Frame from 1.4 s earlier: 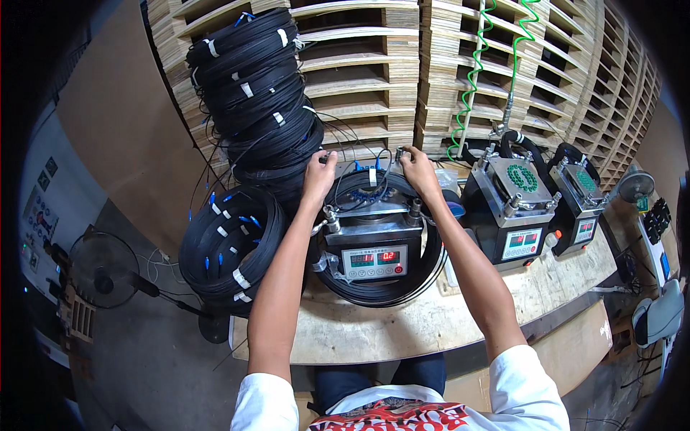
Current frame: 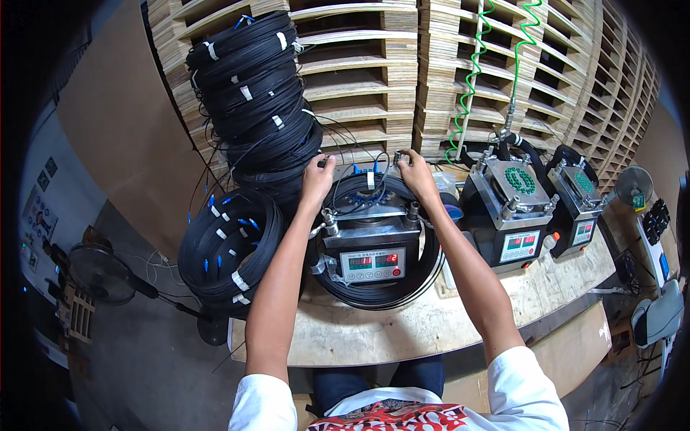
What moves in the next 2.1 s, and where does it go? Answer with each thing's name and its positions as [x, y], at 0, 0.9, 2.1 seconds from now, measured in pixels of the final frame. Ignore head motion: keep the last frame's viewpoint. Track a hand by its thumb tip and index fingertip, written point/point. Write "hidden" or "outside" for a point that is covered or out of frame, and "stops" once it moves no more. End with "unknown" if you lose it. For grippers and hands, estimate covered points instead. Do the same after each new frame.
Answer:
left hand: [333, 156]/[323, 157] [333, 157]/[323, 156] [322, 148]/[314, 153]
right hand: [398, 160]/[402, 151] [399, 160]/[402, 151] [401, 145]/[402, 147]

